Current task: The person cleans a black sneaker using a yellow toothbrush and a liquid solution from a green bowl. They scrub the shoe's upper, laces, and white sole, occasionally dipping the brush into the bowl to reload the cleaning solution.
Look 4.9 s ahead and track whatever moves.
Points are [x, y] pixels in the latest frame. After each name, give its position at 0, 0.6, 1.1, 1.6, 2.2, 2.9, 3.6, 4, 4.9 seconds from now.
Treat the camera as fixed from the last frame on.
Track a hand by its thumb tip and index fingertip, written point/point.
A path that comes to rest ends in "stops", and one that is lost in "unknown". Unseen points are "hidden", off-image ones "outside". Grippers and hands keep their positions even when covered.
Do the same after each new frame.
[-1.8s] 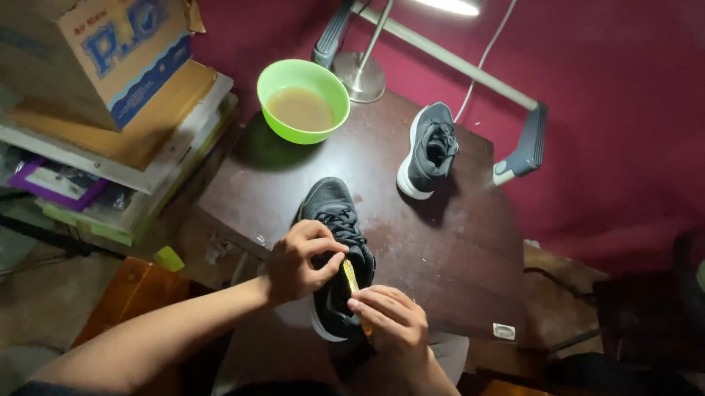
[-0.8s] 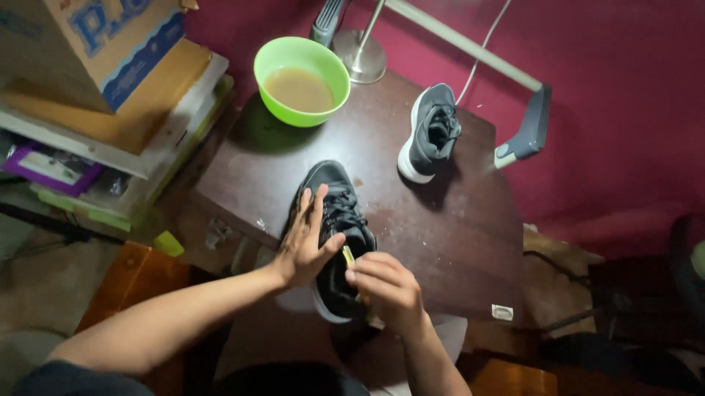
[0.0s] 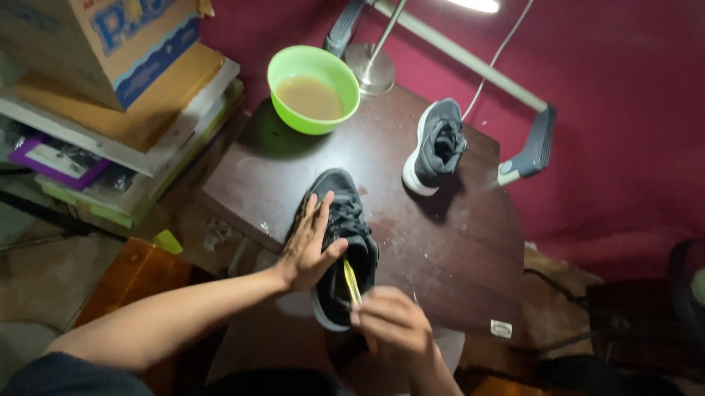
yellow toothbrush: [356, 298] [356, 297] [366, 287] [379, 289] [382, 299] [382, 303] [391, 313] [403, 313] [391, 298]
left hand: [344, 241]/[331, 193] [343, 242]/[335, 196] [346, 243]/[336, 198] [347, 244]/[336, 197] [348, 246]/[346, 206] [349, 262]/[350, 213] [346, 258]/[350, 212] [345, 258]/[350, 212] [343, 252]/[347, 215]
right hand: [363, 330]/[356, 318] [360, 336]/[355, 324] [368, 312]/[363, 299] [377, 311]/[384, 304] [386, 321]/[393, 320] [380, 310]/[387, 310] [395, 317]/[410, 313] [407, 318]/[423, 311] [395, 294]/[411, 309]

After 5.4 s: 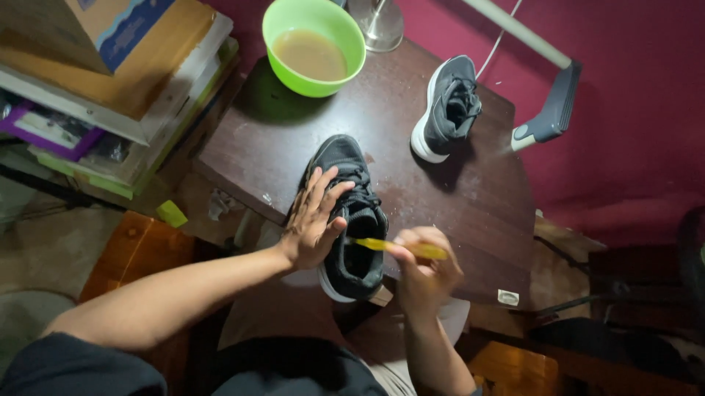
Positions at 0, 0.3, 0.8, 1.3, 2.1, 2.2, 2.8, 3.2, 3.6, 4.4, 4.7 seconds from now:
yellow toothbrush: [394, 247] [407, 247] [408, 239] [402, 244] [399, 244] [395, 245] [402, 241] [401, 249] [402, 268] [384, 249] [383, 243]
left hand: [346, 222]/[353, 183] [346, 222]/[352, 184] [346, 223]/[352, 184] [342, 221]/[350, 183] [353, 223]/[333, 177] [355, 224]/[331, 174] [356, 228]/[331, 174] [357, 228]/[333, 174] stops
right hand: [388, 244]/[409, 244] [411, 240]/[429, 241] [407, 231]/[423, 238] [404, 244]/[411, 243] [404, 241]/[406, 240] [398, 240]/[396, 240] [412, 236]/[406, 237] [416, 252]/[412, 244] [410, 275]/[409, 257] [388, 259]/[385, 226] [389, 259]/[384, 226]

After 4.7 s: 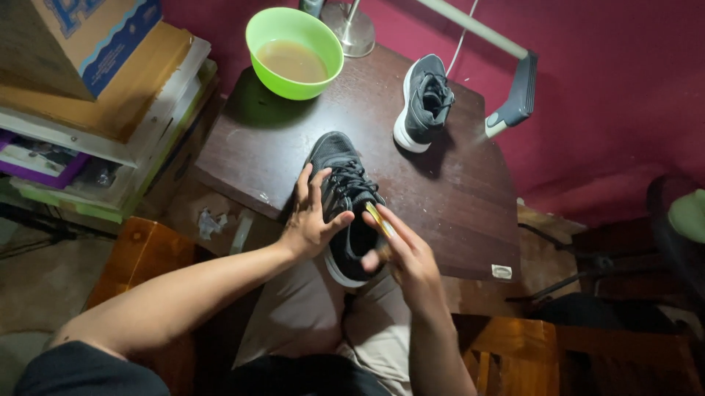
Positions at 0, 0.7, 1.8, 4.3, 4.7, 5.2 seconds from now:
black sneaker with white sole: [345, 205] [345, 206] [349, 203] [361, 199] stops
yellow toothbrush: [380, 222] [385, 225] [393, 235] [357, 253] [357, 255] [377, 255]
left hand: [351, 215]/[328, 171] [353, 216]/[330, 170] [353, 216]/[330, 172] [360, 239]/[365, 235] [363, 239]/[369, 233] [372, 234]/[381, 230]
right hand: [387, 234]/[379, 208] [387, 226]/[380, 199] [400, 245]/[406, 247] outside [489, 291]/[473, 294] [344, 309]/[356, 266]

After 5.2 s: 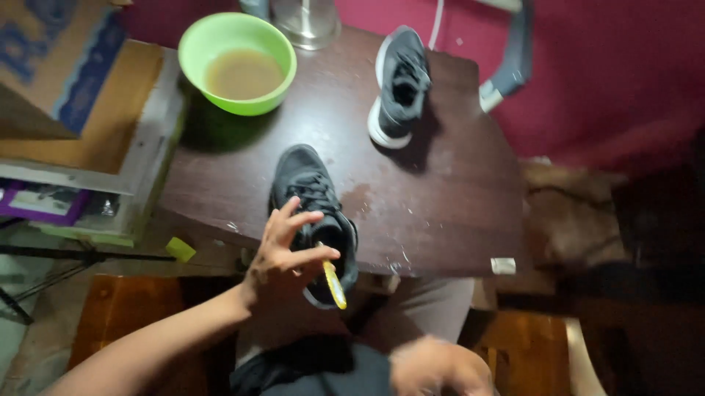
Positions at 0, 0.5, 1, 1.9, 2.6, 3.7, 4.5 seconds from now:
black sneaker with white sole: [314, 222] [307, 221] [308, 221] [310, 219] [320, 231] [302, 235] [306, 235]
yellow toothbrush: [333, 280] [349, 265] [333, 257] [421, 232] [347, 240] [345, 226] [352, 243]
left hand: [327, 257]/[335, 253] [319, 251]/[296, 194] [318, 253]/[313, 202] [309, 241]/[284, 185] [310, 264]/[289, 202] [287, 255]/[277, 201] [294, 259]/[284, 206]
right hand: [306, 341]/[317, 292] [351, 272]/[345, 261] [339, 256]/[320, 251] [430, 266]/[436, 238] [400, 276]/[370, 246] [390, 277]/[363, 244] [389, 279]/[370, 254]

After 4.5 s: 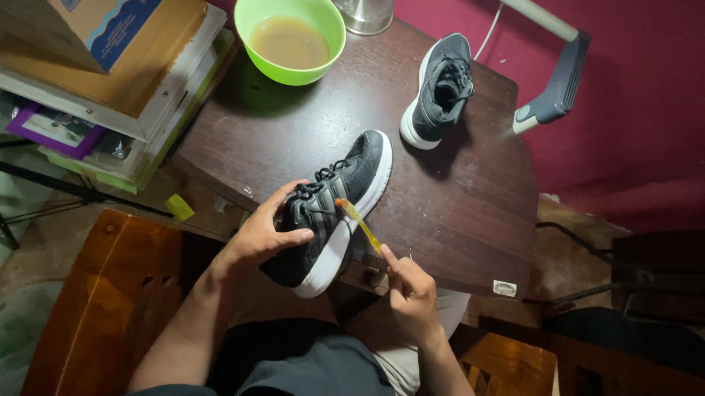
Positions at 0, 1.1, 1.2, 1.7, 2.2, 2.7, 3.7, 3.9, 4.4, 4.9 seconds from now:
yellow toothbrush: [368, 233] [347, 242] [365, 214] [367, 221] [355, 248] [356, 271] [373, 245] [408, 191] [416, 153] [424, 142]
left hand: [312, 234]/[310, 181] [302, 232]/[311, 182] [300, 232]/[310, 181] [306, 231]/[311, 176] [294, 220]/[307, 174] [294, 223]/[312, 182] [299, 220]/[310, 181] [304, 218]/[314, 175] [304, 214]/[315, 175] [311, 219]/[322, 174]
right hand: [396, 277]/[385, 247] [393, 279]/[367, 251] [408, 263]/[386, 228] [400, 256]/[377, 228] [395, 281]/[370, 261] [421, 296]/[379, 274] [422, 277]/[392, 257] [440, 223]/[423, 203] [444, 191]/[430, 166] [450, 180]/[435, 155]

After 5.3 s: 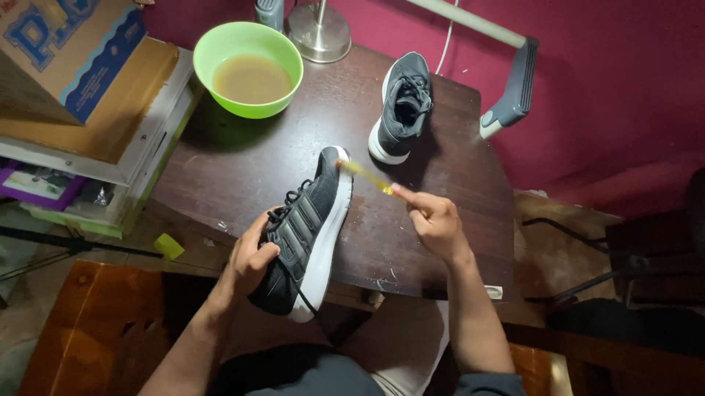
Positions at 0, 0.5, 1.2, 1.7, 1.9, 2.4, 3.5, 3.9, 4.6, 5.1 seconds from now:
black sneaker with white sole: [303, 233] [305, 232] [308, 235] [313, 234] [314, 234] [316, 234] [325, 235] [346, 221] [338, 256] [337, 253]
yellow toothbrush: [376, 181] [390, 165] [379, 177] [391, 167] [399, 165] [377, 182] [393, 189] [453, 231] [413, 242] [426, 243]
left hand: [281, 247]/[290, 203] [284, 249]/[294, 204] [287, 248]/[294, 205] [291, 252]/[296, 206] [292, 251]/[297, 207] [295, 253]/[298, 208] [318, 256]/[305, 205] [312, 269]/[339, 221] [355, 289]/[364, 273] [352, 281]/[365, 266]
right hand: [415, 214]/[393, 188] [419, 203]/[400, 181] [414, 208]/[395, 191] [417, 206]/[406, 178] [421, 205]/[411, 177] [407, 219]/[393, 192] [409, 230]/[403, 203] [455, 265]/[459, 240] [434, 290]/[428, 257] [436, 288]/[435, 260]

